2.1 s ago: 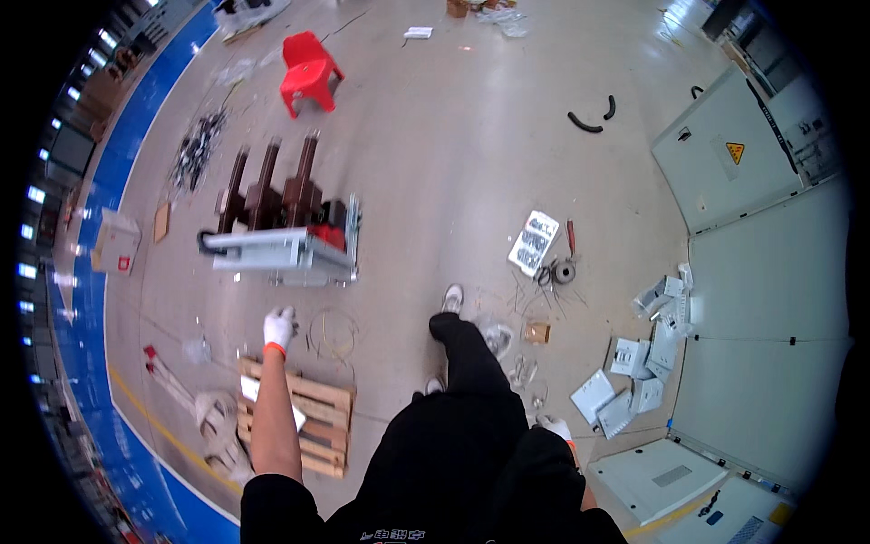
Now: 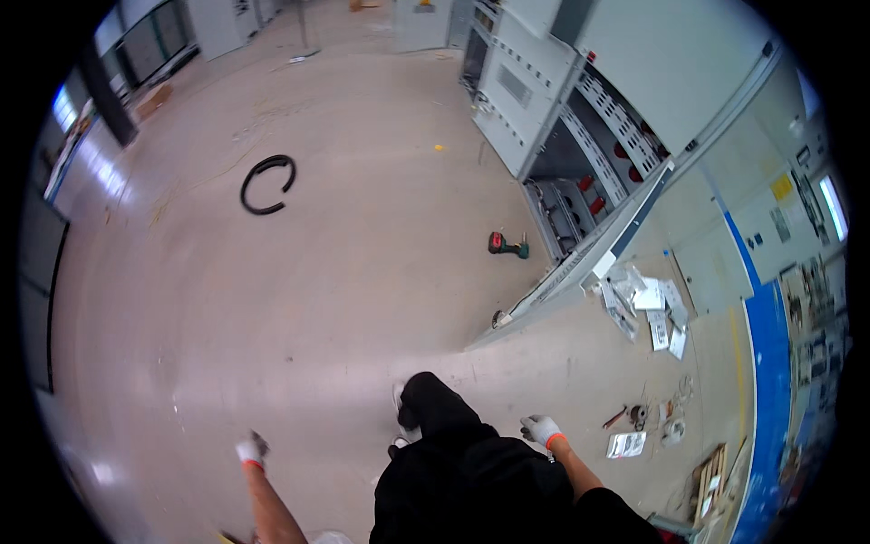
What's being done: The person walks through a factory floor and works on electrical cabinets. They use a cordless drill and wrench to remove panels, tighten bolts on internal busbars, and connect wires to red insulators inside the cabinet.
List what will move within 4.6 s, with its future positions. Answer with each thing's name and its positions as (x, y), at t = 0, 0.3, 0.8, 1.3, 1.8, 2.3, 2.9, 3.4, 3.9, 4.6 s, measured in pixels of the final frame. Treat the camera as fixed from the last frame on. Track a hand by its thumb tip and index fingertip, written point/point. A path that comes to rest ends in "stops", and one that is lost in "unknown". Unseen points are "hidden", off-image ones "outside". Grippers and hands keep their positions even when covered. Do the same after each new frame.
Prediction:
left hand: (258, 431)/(262, 434) (258, 304)/(261, 307) (318, 246)/(320, 252) (450, 101)/(449, 105) (529, 156)/(528, 158) (547, 202)/(549, 203) (546, 203)/(548, 202) (543, 207)/(540, 207) stops
right hand: (525, 421)/(525, 427) (472, 367)/(475, 379) (476, 291)/(473, 303) (497, 145)/(490, 150) (487, 165)/(477, 167) (534, 218)/(534, 221) (518, 251)/(520, 256) (514, 255)/(515, 262) stops

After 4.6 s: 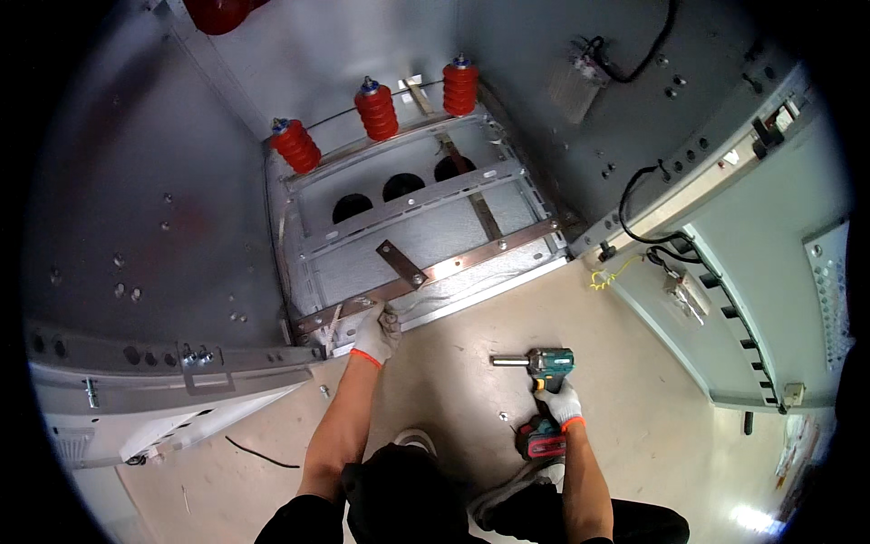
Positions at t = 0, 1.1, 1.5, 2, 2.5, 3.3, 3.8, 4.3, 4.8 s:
left hand: (377, 299)/(380, 305) (338, 309)/(350, 310) (301, 204)/(286, 207) (287, 186)/(273, 186) (286, 186)/(275, 185) (287, 129)/(280, 126) (295, 129)/(279, 123) (285, 136)/(270, 126) (359, 186)/(350, 180)

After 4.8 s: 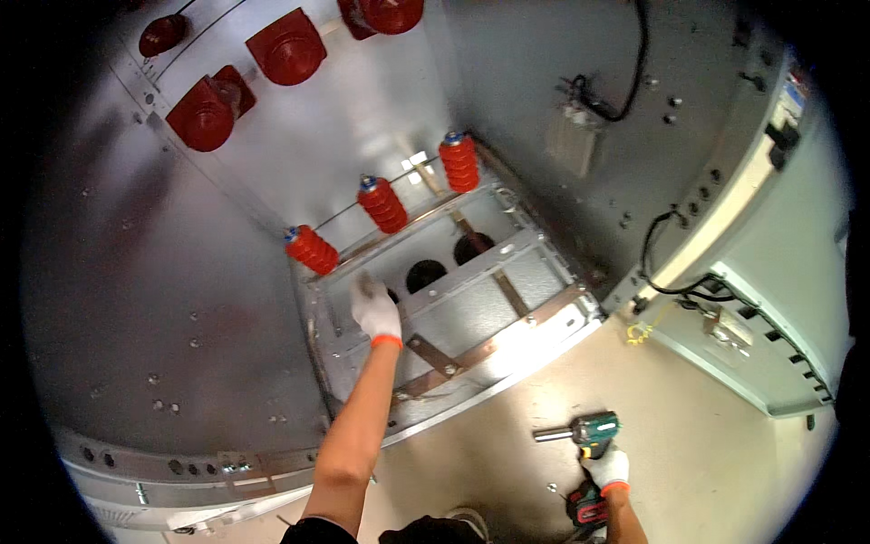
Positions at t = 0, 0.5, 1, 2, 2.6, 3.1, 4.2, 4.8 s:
green cordless drill with red battery: (593, 458) (588, 451) (591, 451) (599, 452) (596, 451) (593, 456) (583, 458) outside
short copper link bar: (432, 355) (432, 355) (432, 355) (432, 355) (430, 354) (470, 353) stops
left hand: (381, 283)/(371, 277) (358, 300)/(334, 197) (93, 257)/(98, 170) unknown
right hand: (585, 457)/(603, 449) (575, 456)/(592, 445) (587, 442)/(591, 434) (592, 455)/(608, 443) (591, 457)/(609, 445) (585, 457)/(605, 449) (578, 464)/(586, 454) outside

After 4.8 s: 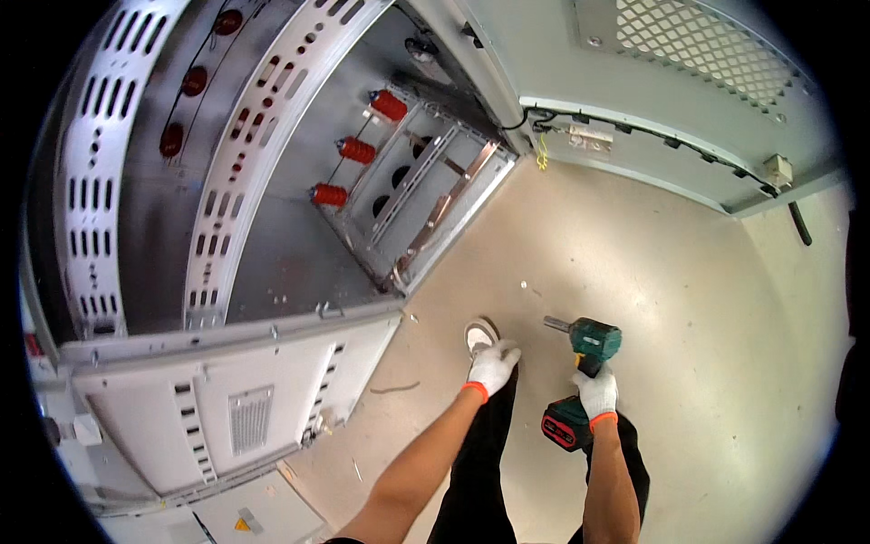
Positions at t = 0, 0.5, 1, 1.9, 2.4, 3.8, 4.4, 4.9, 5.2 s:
green cordless drill with red battery: (585, 371) (667, 490) (719, 528) outside (375, 519) (345, 496) (375, 463) (383, 468) (382, 468)
short braided grounding strap: hidden hidden hidden hidden hidden (277, 440) (277, 440) (293, 428) (299, 424)
left hand: (517, 351)/(512, 346) (565, 512)/(563, 499) outside outside outside (282, 510)/(286, 507) (298, 423)/(298, 419) (307, 416)/(310, 417) (307, 415)/(309, 417)
right hand: (576, 376)/(585, 366) (665, 483)/(666, 481) (708, 530)/(715, 515) outside (376, 531)/(387, 522) (340, 493)/(347, 493) (374, 461)/(376, 459) (382, 468)/(385, 464) (380, 468)/(384, 464)

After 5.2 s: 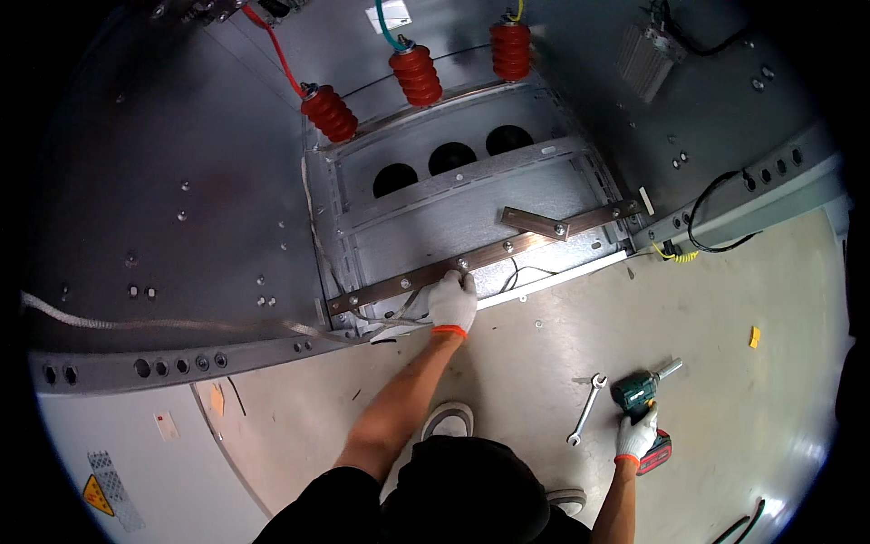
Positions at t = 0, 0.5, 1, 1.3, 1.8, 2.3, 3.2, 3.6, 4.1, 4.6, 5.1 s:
left hand: (469, 273)/(461, 281) (435, 283)/(431, 280) (467, 273)/(457, 280) (459, 270)/(461, 285) (453, 271)/(453, 282) (445, 272)/(447, 282) (443, 274)/(446, 284) (441, 273)/(444, 284) (450, 263)/(455, 277) (462, 264)/(461, 287) (523, 206)/(492, 200)

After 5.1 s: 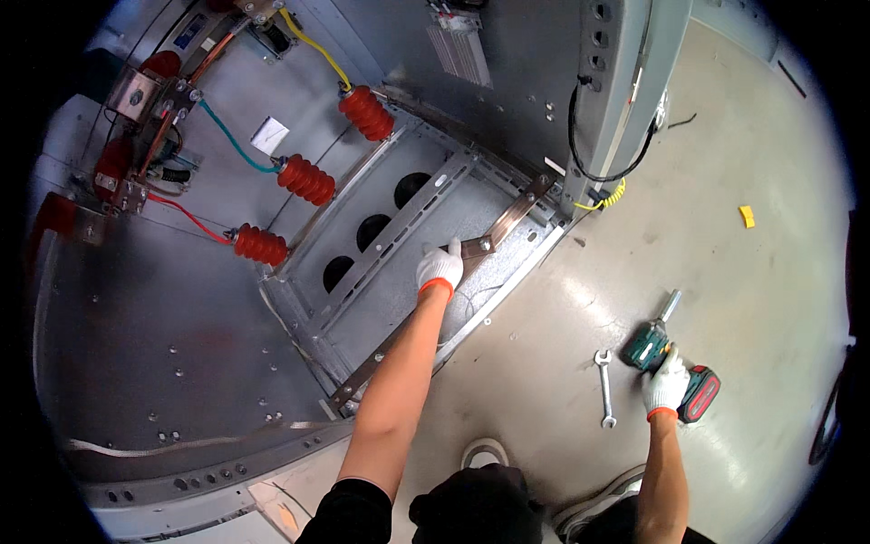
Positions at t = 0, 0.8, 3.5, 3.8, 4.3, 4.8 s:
left hand: (453, 239)/(428, 247) (405, 391)/(383, 375) (167, 193)/(169, 195) (245, 242)/(238, 257) (238, 234)/(237, 243) (222, 90)/(227, 91)
right hand: (651, 375)/(678, 343) (661, 371)/(684, 339) (670, 379)/(684, 352) (670, 379)/(685, 348) (666, 381)/(682, 350) (665, 387)/(684, 352)

